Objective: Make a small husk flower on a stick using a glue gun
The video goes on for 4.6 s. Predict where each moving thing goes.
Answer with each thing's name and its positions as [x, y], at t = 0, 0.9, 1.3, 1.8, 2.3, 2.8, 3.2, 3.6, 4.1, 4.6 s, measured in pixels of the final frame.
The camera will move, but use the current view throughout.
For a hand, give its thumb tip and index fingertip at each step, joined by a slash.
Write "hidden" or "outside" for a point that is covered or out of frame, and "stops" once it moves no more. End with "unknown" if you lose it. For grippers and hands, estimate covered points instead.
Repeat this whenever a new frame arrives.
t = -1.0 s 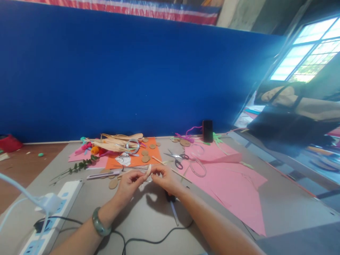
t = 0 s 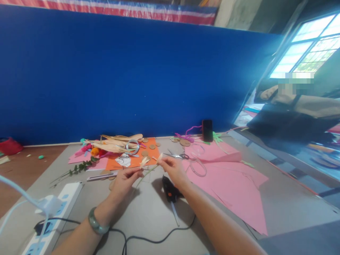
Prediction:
husk flower on a thin stem: [144, 163] [141, 171] [141, 171] [140, 178] [145, 172] [146, 177] [146, 172] stops
small pale husk petal: [160, 157] [154, 164] [153, 165] [153, 164] [152, 167] stops
left hand: [142, 172]/[143, 172] [148, 178]/[149, 181] [148, 177]/[147, 181] [151, 180]/[150, 178] [151, 179]/[149, 183] [150, 181]/[151, 185] [150, 178]/[149, 180] [147, 177]/[148, 181] [146, 179]/[147, 187] [145, 180]/[147, 187]
right hand: [158, 160]/[157, 164] [152, 167]/[152, 173] [152, 167]/[153, 174] [151, 168]/[153, 174] [150, 170]/[151, 176] [151, 171]/[151, 177] [150, 171]/[152, 173] [149, 171]/[150, 174] [148, 172]/[150, 177] [149, 172]/[151, 178]

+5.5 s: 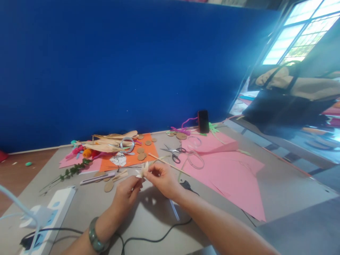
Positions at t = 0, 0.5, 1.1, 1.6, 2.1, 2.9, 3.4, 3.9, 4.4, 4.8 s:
left hand: [139, 182]/[141, 188] [139, 182]/[141, 188] [139, 182]/[141, 187] [140, 178]/[142, 184] [142, 179]/[142, 184] [141, 179]/[141, 184] [142, 178]/[141, 180] [141, 177]/[141, 178] [140, 175]/[139, 175] [140, 178]/[140, 180]

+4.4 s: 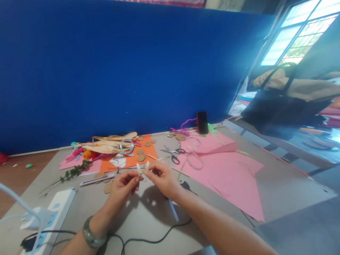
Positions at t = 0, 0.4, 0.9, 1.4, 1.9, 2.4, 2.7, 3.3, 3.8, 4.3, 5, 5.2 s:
husk flower on a thin stem: [139, 170] [140, 175] [140, 176] [140, 173] [139, 174] [141, 176] [144, 182] [147, 186] [141, 181] [140, 181] [141, 184] [143, 187]
small pale husk petal: [147, 166] [145, 168] [144, 169] [145, 169] [143, 169] [142, 169] [146, 171] [146, 172] [142, 170] [143, 169] [146, 171] [149, 174]
left hand: [139, 177]/[139, 177] [139, 179]/[139, 181] [140, 180]/[139, 179] [138, 178]/[138, 180] [138, 178]/[139, 180] [138, 181]/[140, 177] [140, 182]/[143, 181] [141, 186]/[145, 187] [136, 182]/[138, 179] [137, 180]/[138, 179] [141, 183]/[143, 182] [143, 185]/[145, 186]
right hand: [145, 170]/[145, 175] [144, 172]/[144, 179] [143, 175]/[144, 181] [143, 175]/[143, 182] [143, 176]/[141, 177] [147, 175]/[143, 174] [143, 175]/[146, 177] [142, 174]/[147, 178] [138, 185]/[145, 191] [136, 186]/[143, 192] [143, 178]/[145, 175] [142, 180]/[146, 179]

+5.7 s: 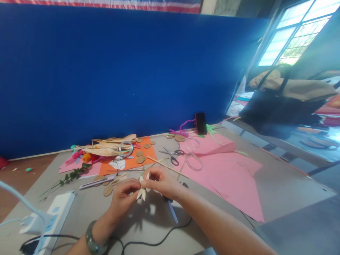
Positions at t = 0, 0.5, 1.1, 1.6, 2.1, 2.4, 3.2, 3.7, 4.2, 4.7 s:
husk flower on a thin stem: [142, 191] [139, 186] [139, 186] [139, 186] [138, 185] [138, 181] [138, 182] [140, 183] [140, 182] [138, 181]
left hand: [142, 189]/[142, 191] [140, 187]/[144, 187] [141, 188]/[143, 194] [141, 188]/[143, 195] [142, 187]/[142, 196] [142, 184]/[142, 192] [144, 185]/[144, 190] [143, 184]/[145, 191] [142, 183]/[144, 190] [141, 182]/[143, 187]
right hand: [141, 182]/[147, 184] [140, 179]/[148, 183] [141, 177]/[148, 182] [140, 177]/[147, 183] [140, 177]/[147, 183] [141, 176]/[146, 182] [140, 176]/[145, 181] [140, 176]/[147, 182] [144, 171]/[144, 174] [142, 174]/[145, 180]

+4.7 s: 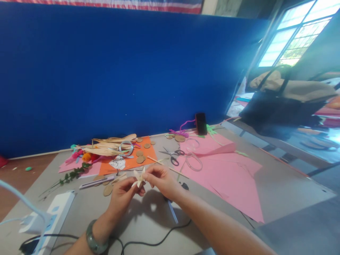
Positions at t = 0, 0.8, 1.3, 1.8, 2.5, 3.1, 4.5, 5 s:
small pale husk petal: [143, 171] [143, 171] [143, 170] [146, 167] [143, 169] [142, 169] [143, 185] [140, 190]
black hot glue gun: [167, 198] [167, 198] [167, 198] [167, 198] hidden hidden [165, 178] [153, 184]
left hand: [141, 182]/[143, 187] [140, 182]/[140, 186] [139, 181]/[137, 181] [140, 181]/[137, 182] [141, 179]/[138, 180] [141, 180]/[139, 183] [142, 189]/[139, 192] [141, 192]/[140, 196]
right hand: [142, 174]/[145, 180] [142, 173]/[145, 180] [143, 172]/[145, 178] [145, 169]/[146, 174] [142, 171]/[143, 177] [142, 172]/[142, 177] [174, 184]/[170, 178] [155, 191]/[155, 189]

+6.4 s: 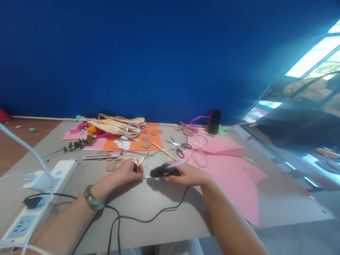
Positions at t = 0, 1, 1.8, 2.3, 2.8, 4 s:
husk flower on a thin stem: [138, 164] [139, 158] [131, 152] [131, 153] [132, 155] [137, 162]
small pale husk petal: [146, 177] [148, 171] [145, 153] [145, 154] [145, 154] [155, 163]
black hot glue gun: [164, 171] [167, 169] [166, 162] [161, 163] [161, 162] [169, 153]
left hand: [142, 176]/[141, 177] [148, 171]/[146, 174] [145, 156]/[142, 161] [144, 157]/[144, 162] [146, 160]/[142, 162] [153, 165]/[150, 168]
right hand: [167, 179]/[164, 176] [169, 178]/[172, 173] [166, 171]/[165, 169] [159, 169]/[161, 168] [159, 168]/[164, 167] [155, 162]/[159, 162]

